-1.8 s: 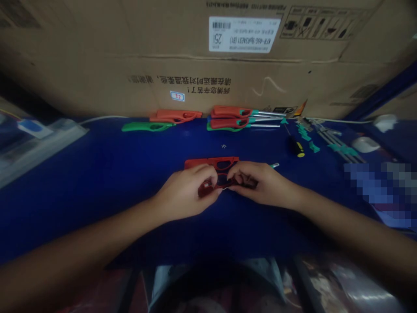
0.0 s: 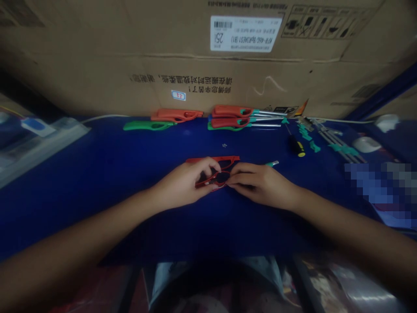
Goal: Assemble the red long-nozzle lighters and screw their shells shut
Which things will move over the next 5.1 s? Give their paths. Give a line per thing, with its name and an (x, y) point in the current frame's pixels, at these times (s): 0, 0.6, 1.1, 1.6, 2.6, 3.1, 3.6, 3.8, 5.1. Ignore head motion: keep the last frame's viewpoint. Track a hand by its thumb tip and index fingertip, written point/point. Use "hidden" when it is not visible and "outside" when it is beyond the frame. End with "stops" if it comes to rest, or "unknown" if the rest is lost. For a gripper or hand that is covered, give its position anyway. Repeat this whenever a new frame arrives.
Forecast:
green plastic trigger: hidden hidden hidden hidden (234, 179) (229, 179) (227, 180) (225, 181) (222, 181)
left hand: (218, 187)/(219, 173) (218, 187)/(220, 171) (218, 184)/(222, 173) (217, 185)/(225, 173) (219, 184)/(225, 177) (218, 183)/(226, 176) (218, 183)/(223, 176) (218, 184)/(227, 177) (216, 183)/(223, 176)
right hand: (234, 186)/(226, 187) (233, 187)/(228, 188) (296, 136)/(305, 129) (307, 140)/(309, 140) (240, 181)/(243, 177) (243, 182)/(239, 183) (240, 181)/(237, 183) (240, 182)/(237, 183) (234, 185)/(237, 188)

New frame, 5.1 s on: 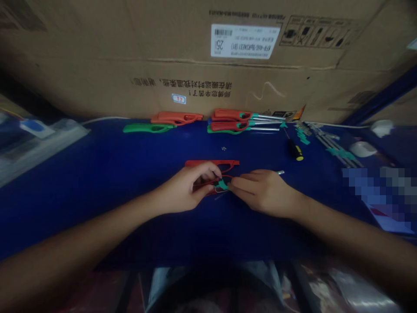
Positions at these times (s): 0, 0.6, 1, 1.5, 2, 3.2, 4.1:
right hand: (233, 188)/(237, 191) (234, 189)/(235, 192) (236, 190)/(228, 187) (232, 187)/(227, 188) (229, 190)/(225, 173) (232, 193)/(224, 191) (236, 183)/(232, 185)

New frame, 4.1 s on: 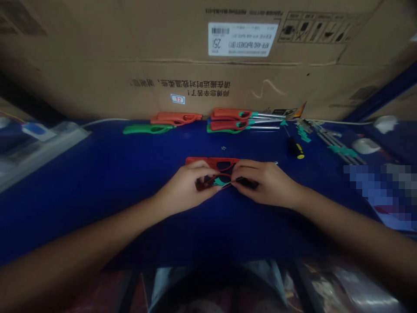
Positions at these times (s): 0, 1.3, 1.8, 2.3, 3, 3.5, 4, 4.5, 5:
red lighter body with metal nozzle: (220, 181) (231, 192) (233, 190) (220, 192) stops
green plastic trigger: (220, 182) (231, 190) (234, 187) (231, 187) (227, 187) stops
small whitish igniter part: hidden hidden hidden (214, 174) (213, 173) (222, 180) (219, 185) (222, 186) (223, 189)
left hand: (220, 186)/(223, 175) (215, 198)/(236, 185) (215, 198)/(226, 181) (226, 182)/(233, 178) (219, 178)/(216, 186) (220, 175)/(224, 186) (220, 183)/(218, 193) (222, 184)/(223, 191) (223, 187)/(224, 194)
right hand: (236, 183)/(232, 184) (300, 134)/(305, 131) unknown

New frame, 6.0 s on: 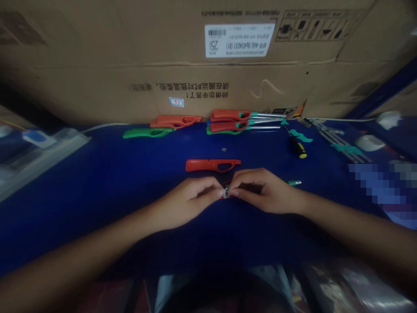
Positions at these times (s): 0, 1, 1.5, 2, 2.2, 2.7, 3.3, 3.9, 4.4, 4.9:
right hand: (232, 193)/(228, 198) (233, 194)/(229, 198) (232, 194)/(229, 199) (232, 194)/(228, 199) (231, 193)/(228, 198) (231, 189)/(230, 189) (228, 185)/(230, 191) stops

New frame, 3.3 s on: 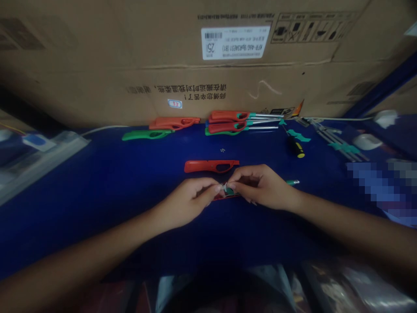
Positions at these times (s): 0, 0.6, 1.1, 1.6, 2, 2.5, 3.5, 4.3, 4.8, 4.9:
small whitish igniter part: (223, 190) (223, 189) (224, 187) (223, 188) (224, 189) (224, 187) (215, 196) stops
left hand: (222, 187)/(221, 200) (223, 187)/(218, 201) (224, 185)/(215, 202) (224, 186)/(217, 202) (223, 186)/(217, 203) (224, 184)/(219, 200) (212, 195)/(209, 198) (209, 200)/(212, 198) stops
right hand: (226, 186)/(229, 191) (227, 187)/(230, 190) (227, 185)/(229, 189) (226, 185)/(230, 191) (225, 187)/(229, 192) (227, 184)/(230, 185) (230, 177)/(228, 180) (237, 198)/(231, 197) stops

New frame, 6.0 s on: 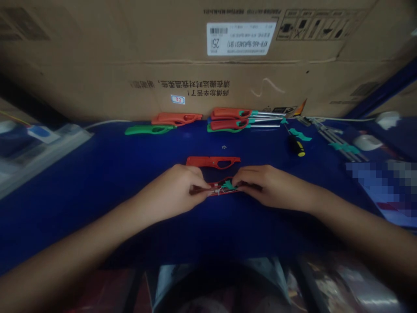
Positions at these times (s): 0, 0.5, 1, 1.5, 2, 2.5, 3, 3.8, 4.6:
red lighter shell half: (212, 162) (212, 162) (212, 162) (212, 162) (212, 162) (212, 162) (222, 164) (226, 181) (224, 187)
left hand: (210, 192)/(214, 194) (211, 192)/(215, 195) (212, 192)/(215, 196) (211, 193)/(216, 195) (218, 195)/(225, 196) (218, 195)/(227, 196) (221, 191)/(226, 183) (211, 192)/(219, 182) (210, 196)/(218, 186)
right hand: (241, 188)/(234, 191) (238, 203)/(219, 191) (240, 205)/(220, 192) (242, 192)/(223, 181) (249, 191)/(240, 194) (247, 184)/(237, 185) (244, 169)/(239, 167) (238, 186)/(230, 172) (236, 195)/(232, 182)

